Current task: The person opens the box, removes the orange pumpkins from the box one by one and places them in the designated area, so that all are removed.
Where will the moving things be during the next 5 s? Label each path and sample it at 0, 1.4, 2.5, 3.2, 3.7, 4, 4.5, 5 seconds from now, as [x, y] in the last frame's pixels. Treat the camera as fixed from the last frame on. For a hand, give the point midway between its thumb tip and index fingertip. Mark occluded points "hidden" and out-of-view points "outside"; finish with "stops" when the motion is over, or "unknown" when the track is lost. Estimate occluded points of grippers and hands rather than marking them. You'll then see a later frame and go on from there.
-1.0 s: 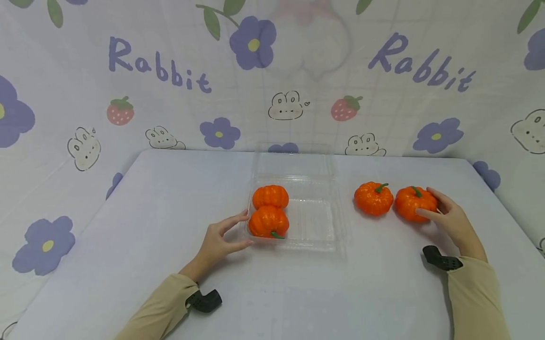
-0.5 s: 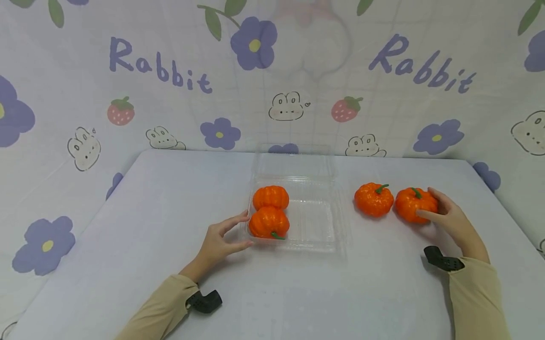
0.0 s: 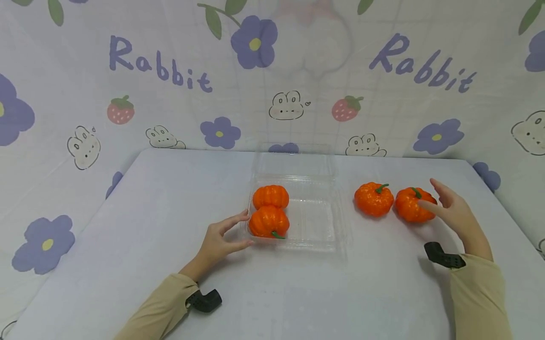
right hand: [416, 187] [396, 175] [332, 190] [292, 199] [282, 207] [281, 211] [281, 218] [280, 219]

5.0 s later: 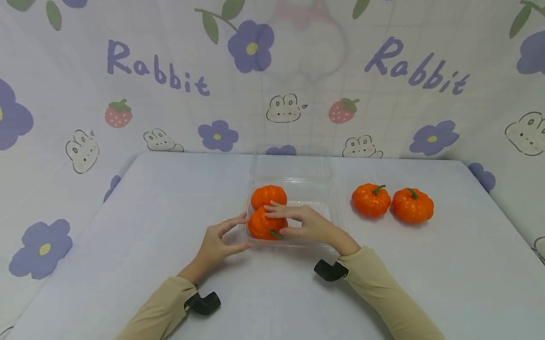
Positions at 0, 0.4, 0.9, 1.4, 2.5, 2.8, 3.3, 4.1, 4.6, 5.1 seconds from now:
small orange pumpkin: [267, 224] [267, 224] [267, 225] [268, 222] [271, 218] [271, 215] [272, 215] [276, 213] [281, 208] [287, 206]
right hand: [278, 220] [277, 220] [278, 219] [280, 217] [283, 209] [284, 208] [284, 206] [289, 204] [294, 200] [298, 196]

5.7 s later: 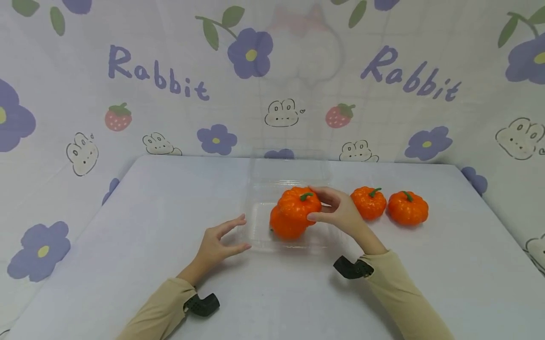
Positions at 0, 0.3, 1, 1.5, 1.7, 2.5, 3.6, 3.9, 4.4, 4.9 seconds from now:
small orange pumpkin: [299, 208] [315, 210] [335, 214] [349, 220] [352, 221] [372, 228] [375, 236] stops
right hand: [309, 198] [323, 201] [342, 204] [355, 211] [358, 212] [375, 217] [379, 224] stops

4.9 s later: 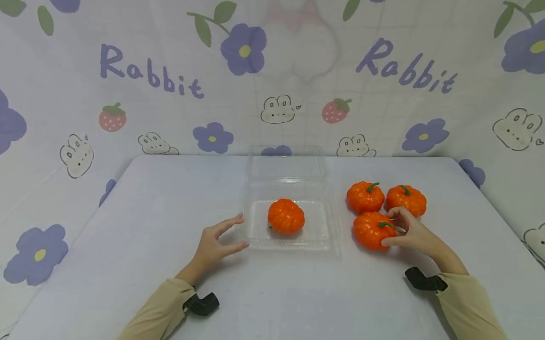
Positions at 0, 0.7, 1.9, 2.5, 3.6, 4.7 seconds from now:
right hand: [378, 222] [383, 214] [366, 193] [338, 188] [297, 197] [281, 214]

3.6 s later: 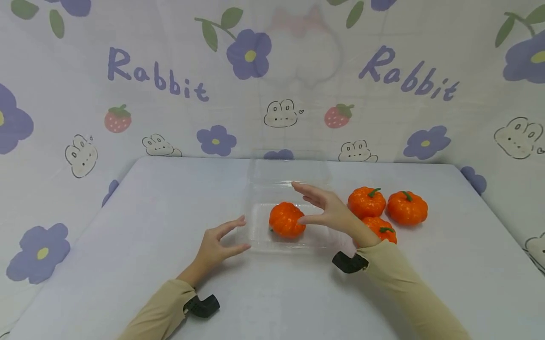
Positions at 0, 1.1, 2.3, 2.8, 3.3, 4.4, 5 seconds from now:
small orange pumpkin: [287, 220] [287, 221] [298, 210] [299, 208] [303, 208] [300, 207] [299, 205]
right hand: [299, 200] [283, 216] [299, 206] [302, 205] [305, 203] [305, 203] [308, 198]

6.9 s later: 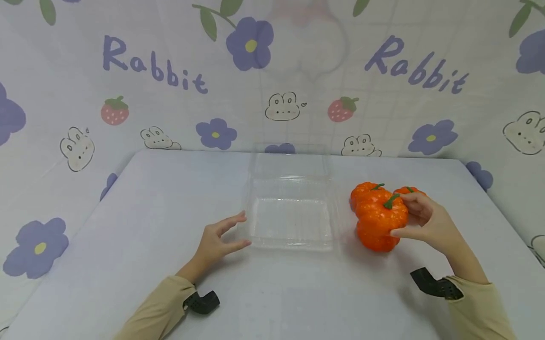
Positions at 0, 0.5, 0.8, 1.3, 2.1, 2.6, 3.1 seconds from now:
small orange pumpkin: [381, 212] [413, 206] [418, 208] [437, 215] [431, 234] [426, 237] hidden
right hand: [388, 211] [415, 207] [422, 210] [436, 216] [431, 230] [427, 232] unknown

